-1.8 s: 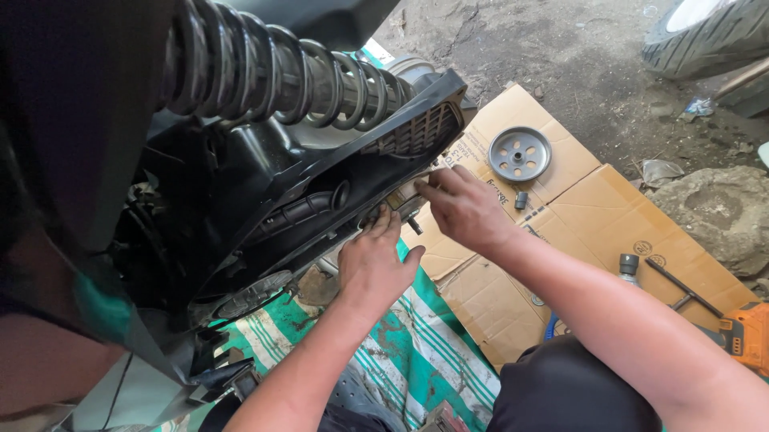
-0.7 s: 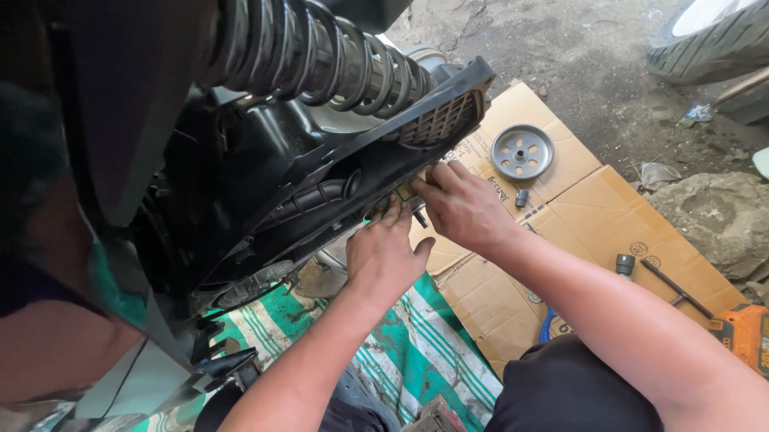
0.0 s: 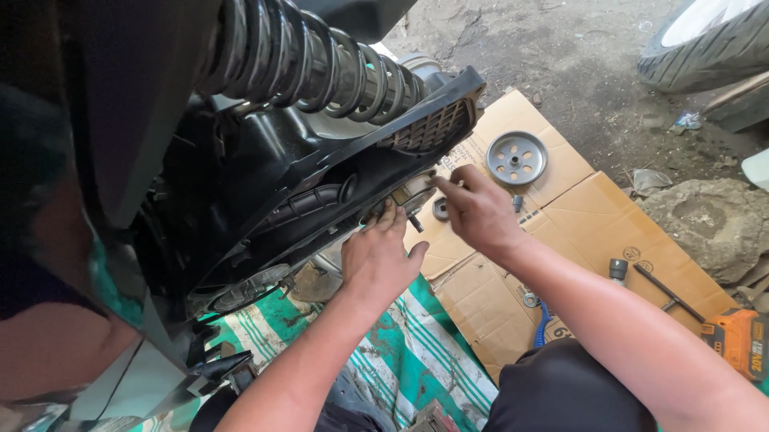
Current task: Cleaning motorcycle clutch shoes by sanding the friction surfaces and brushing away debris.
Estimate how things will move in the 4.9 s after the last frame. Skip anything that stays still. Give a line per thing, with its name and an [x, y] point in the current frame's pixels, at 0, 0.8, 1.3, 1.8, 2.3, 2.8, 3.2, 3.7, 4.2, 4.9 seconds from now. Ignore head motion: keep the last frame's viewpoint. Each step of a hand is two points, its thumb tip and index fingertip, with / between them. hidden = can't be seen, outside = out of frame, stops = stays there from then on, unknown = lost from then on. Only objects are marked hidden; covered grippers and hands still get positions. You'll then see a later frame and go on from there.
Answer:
small piece of sandpaper: [434, 179] [425, 183] [446, 178] [428, 181] [438, 191] [425, 178] [417, 180] [452, 173] [430, 178] [484, 194]
right hand: [449, 192]/[436, 182] [445, 197]/[420, 185] [462, 189]/[447, 180] [445, 194]/[427, 185] [452, 203]/[436, 194] [438, 189]/[421, 180] [432, 193]/[414, 185] [466, 182]/[451, 175] [441, 192]/[425, 183] [490, 201]/[487, 199]

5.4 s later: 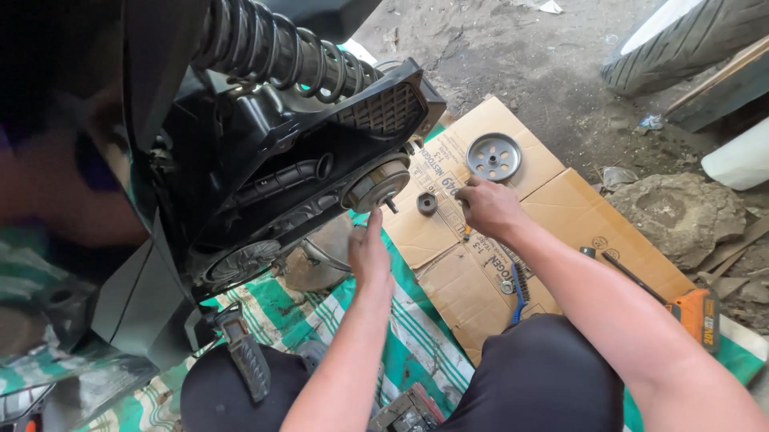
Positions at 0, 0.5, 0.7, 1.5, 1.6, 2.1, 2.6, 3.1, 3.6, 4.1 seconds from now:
small piece of sandpaper: [460, 194] [463, 174] [474, 165] [432, 188] [432, 188] [431, 187] [448, 167] [478, 147] [434, 169] [441, 165]
left hand: [379, 210]/[368, 223] [364, 171]/[380, 195] [362, 172]/[383, 198] [363, 175]/[386, 205] [366, 175]/[387, 204] [363, 185]/[394, 204] [358, 184]/[392, 202] [346, 186]/[391, 187] [355, 202]/[402, 174] [354, 194]/[381, 207]
right hand: [462, 200]/[458, 200] [469, 173]/[470, 168] [480, 166]/[483, 168] [464, 208]/[465, 203] [461, 210]/[460, 203] [440, 196]/[437, 191] [463, 174]/[461, 168] [488, 159]/[489, 156] [438, 177]/[448, 174] [449, 174]/[454, 170]

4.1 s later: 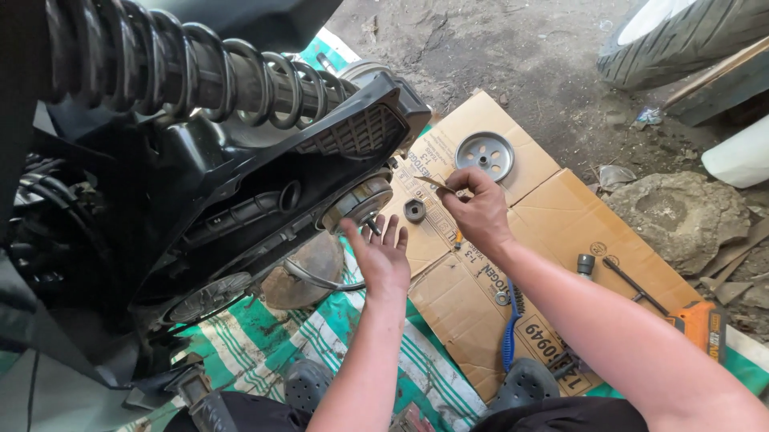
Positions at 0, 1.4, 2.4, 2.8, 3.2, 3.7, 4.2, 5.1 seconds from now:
small piece of sandpaper: [434, 184] [384, 189] [377, 185] [383, 182] [409, 179] [373, 184] [368, 190] [378, 184]
left hand: [336, 219]/[367, 225] [379, 264]/[354, 216] [379, 271]/[354, 212] [382, 274]/[354, 214] [379, 268]/[355, 215] stops
right hand: [442, 190]/[448, 185] [398, 201]/[387, 187] [402, 197]/[377, 188] [407, 195]/[381, 187] [428, 196]/[409, 181] [403, 195]/[375, 188] [387, 196]/[368, 194] [397, 193]/[373, 187]

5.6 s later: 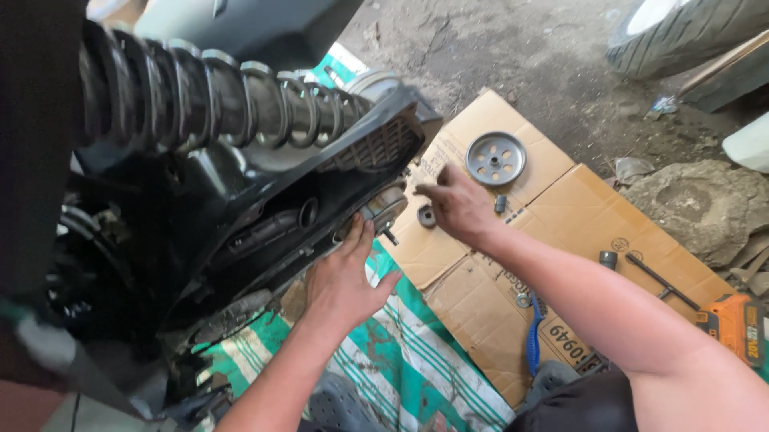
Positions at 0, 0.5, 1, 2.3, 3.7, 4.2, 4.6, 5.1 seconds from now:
small piece of sandpaper: [419, 190] [395, 194] [386, 202] [405, 196] [426, 188] [395, 205] [392, 199] [390, 200]
right hand: [432, 192]/[418, 191] [416, 202]/[390, 196] [401, 203]/[384, 205] [417, 201]/[399, 199] [442, 189]/[425, 189] [417, 207]/[392, 204] [409, 202]/[389, 202] [409, 203]/[391, 202]

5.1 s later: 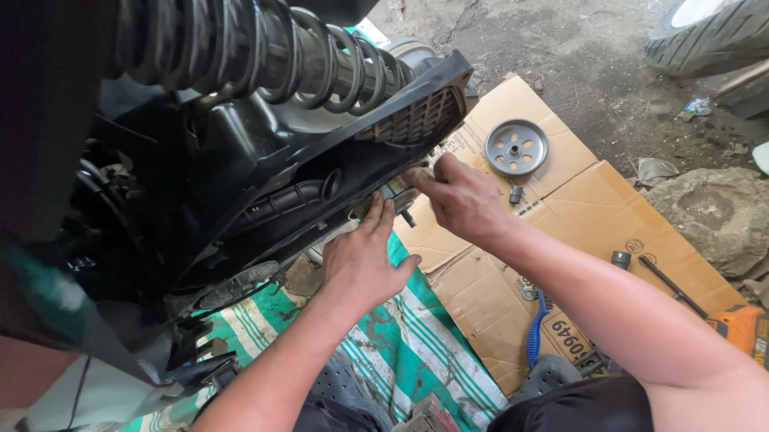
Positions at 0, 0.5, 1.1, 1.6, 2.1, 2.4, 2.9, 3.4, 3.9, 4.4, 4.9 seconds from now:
small piece of sandpaper: [410, 176] [428, 171] [420, 172] [424, 166] [420, 170] [436, 163] [438, 170] [419, 173] [427, 166] stops
right hand: [430, 182]/[411, 179] [449, 177]/[424, 176] [436, 177]/[415, 178] [449, 179]/[422, 172] [441, 182]/[417, 175] [457, 175]/[433, 168] [456, 174]/[434, 173] [440, 181]/[415, 178] [445, 180]/[424, 169] stops

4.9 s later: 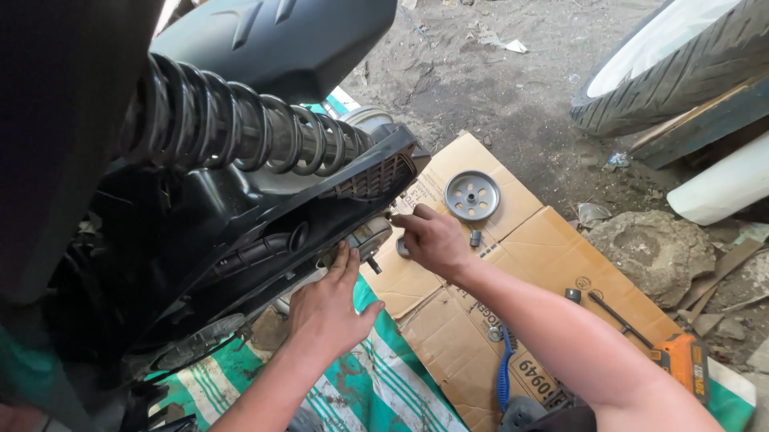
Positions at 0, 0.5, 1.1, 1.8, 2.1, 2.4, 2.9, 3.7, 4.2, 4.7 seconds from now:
small piece of sandpaper: [395, 220] [387, 216] [402, 212] [409, 219] [382, 226] [382, 222] [378, 225] [405, 229] [380, 224] [386, 223]
right hand: [410, 227]/[393, 221] [406, 226]/[383, 218] [415, 224]/[399, 213] [422, 224]/[405, 222] [399, 236]/[380, 231] [396, 229]/[377, 224] [393, 231]/[370, 224] [424, 233]/[405, 231] [399, 232]/[377, 229] [405, 236]/[382, 228]

